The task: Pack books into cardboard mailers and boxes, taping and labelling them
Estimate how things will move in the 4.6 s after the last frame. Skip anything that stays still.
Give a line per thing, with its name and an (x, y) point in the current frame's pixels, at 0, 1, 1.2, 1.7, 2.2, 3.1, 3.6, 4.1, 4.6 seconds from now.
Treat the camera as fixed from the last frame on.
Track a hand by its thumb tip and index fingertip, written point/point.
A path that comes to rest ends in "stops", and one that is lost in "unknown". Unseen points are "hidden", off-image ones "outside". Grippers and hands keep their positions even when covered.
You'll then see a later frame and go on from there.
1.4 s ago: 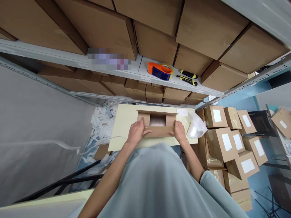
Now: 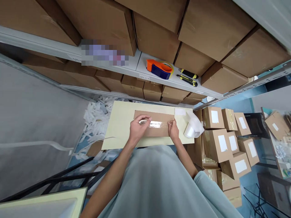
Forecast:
cardboard box with white label: (155, 124) (155, 125) (154, 124) (154, 124) (154, 124) (150, 119) (146, 124) stops
orange and blue tape dispenser: (160, 69) (160, 69) (160, 69) (157, 67) (155, 112) (147, 130) (156, 128) (156, 125) (157, 123)
left hand: (150, 118)/(149, 118) (149, 113)/(150, 114) (150, 99)/(151, 99) (140, 99)/(142, 98) (127, 124)/(132, 122) (126, 126)/(130, 125) (111, 125)/(113, 126) (119, 125)/(120, 125) (127, 123)/(128, 123)
right hand: (169, 123)/(169, 124) (169, 114)/(170, 112) (165, 87)/(166, 81) (158, 74)/(162, 71) (149, 122)/(154, 115) (145, 138)/(151, 133) (152, 134)/(162, 131) (154, 129)/(162, 126) (154, 127)/(161, 126)

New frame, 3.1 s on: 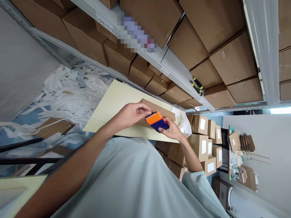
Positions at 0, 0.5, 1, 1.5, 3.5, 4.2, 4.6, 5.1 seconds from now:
cardboard box with white label: (157, 112) (152, 116) (152, 116) (152, 116) (158, 118) stops
orange and blue tape dispenser: (157, 122) (169, 121) (163, 119) (163, 118) (180, 128) (182, 73) (178, 69) (180, 71)
left hand: (153, 113)/(150, 113) (126, 107)/(123, 108) (127, 110)/(126, 110) (130, 110)/(129, 110) (149, 110)/(144, 108) (188, 84)/(191, 85) (165, 91)/(166, 87) (160, 115)/(156, 105)
right hand: (157, 128)/(161, 125) (169, 126)/(173, 125) (163, 122)/(167, 122) (163, 120)/(165, 121) (175, 128)/(176, 127) (183, 82)/(184, 78) (182, 80)/(186, 73) (164, 116)/(167, 111)

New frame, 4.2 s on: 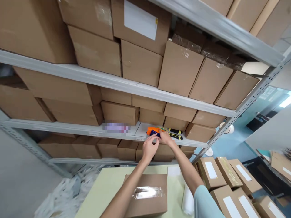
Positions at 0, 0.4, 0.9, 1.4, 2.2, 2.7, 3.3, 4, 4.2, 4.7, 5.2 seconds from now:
cardboard box with white label: (146, 194) (146, 194) (146, 194) (149, 193) (137, 188) (130, 197) (131, 202) stops
orange and blue tape dispenser: (156, 132) (152, 131) (155, 131) (155, 131) (155, 131) (155, 131) (151, 131) (162, 162) (171, 172) outside hidden
left hand: (157, 140)/(160, 139) (141, 157)/(144, 152) (150, 185)/(145, 174) (128, 190)/(122, 188) (111, 212)/(110, 203) (111, 202)/(104, 191) (155, 146)/(153, 136) (159, 177)/(159, 174) (166, 195)/(166, 188) unknown
right hand: (157, 138)/(158, 134) (157, 137)/(158, 130) (157, 184)/(161, 174) (174, 180)/(172, 181) (158, 209)/(158, 207) (160, 197)/(157, 199) (151, 134)/(153, 130) (162, 174)/(161, 169) (168, 188)/(165, 178) outside unknown

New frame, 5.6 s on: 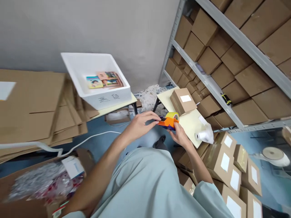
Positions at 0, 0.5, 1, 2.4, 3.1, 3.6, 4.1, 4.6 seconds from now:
orange and blue tape dispenser: (169, 122) (181, 126) (179, 125) (178, 122) (179, 123) (178, 124) (176, 121) (176, 120)
left hand: (158, 120)/(161, 121) (166, 126)/(175, 124) (159, 123)/(167, 124) (158, 118)/(172, 116) (160, 120)/(175, 112) (161, 106)/(171, 109) (167, 102)/(167, 116) (173, 106)/(169, 114)
right hand: (167, 130)/(169, 127) (183, 132)/(179, 130) (183, 129)/(177, 128) (180, 124)/(177, 125) (182, 124)/(180, 125) (181, 124)/(178, 125) (180, 123)/(178, 124) (180, 123)/(176, 122)

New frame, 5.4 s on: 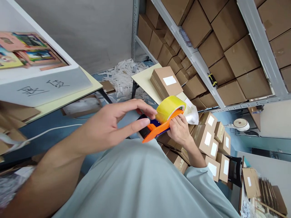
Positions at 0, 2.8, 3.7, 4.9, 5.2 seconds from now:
cardboard box with white label: (166, 83) (166, 83) (166, 83) (164, 76) (163, 75)
orange and blue tape dispenser: (162, 120) (161, 127) (172, 110) (165, 107) (171, 108)
left hand: (149, 118)/(155, 116) (136, 112)/(142, 117) (156, 88)/(155, 92) (169, 84)/(160, 80) (166, 84)/(159, 80)
right hand: (168, 124)/(161, 122) (164, 137)/(165, 134) (172, 113)/(173, 113) (164, 110)/(165, 110) (172, 111)/(171, 112)

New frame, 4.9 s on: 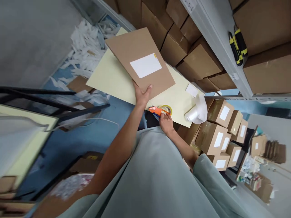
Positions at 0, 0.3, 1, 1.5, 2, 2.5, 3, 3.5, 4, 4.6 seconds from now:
cardboard box with white label: (141, 64) (139, 62) (139, 66) (138, 68) (141, 70) (134, 78) (129, 76) (133, 77) (134, 69) (134, 63)
orange and blue tape dispenser: (160, 111) (168, 112) (170, 102) (164, 104) (178, 101) (156, 107) (154, 108) (187, 102) (168, 95) (160, 103)
right hand: (159, 117)/(161, 115) (171, 117)/(169, 117) (175, 106)/(170, 103) (168, 109)/(165, 106) (182, 107)/(178, 104) (162, 111)/(155, 106) (159, 113)/(153, 108) (189, 108)/(187, 103) (173, 101)/(169, 95) (164, 107)/(160, 103)

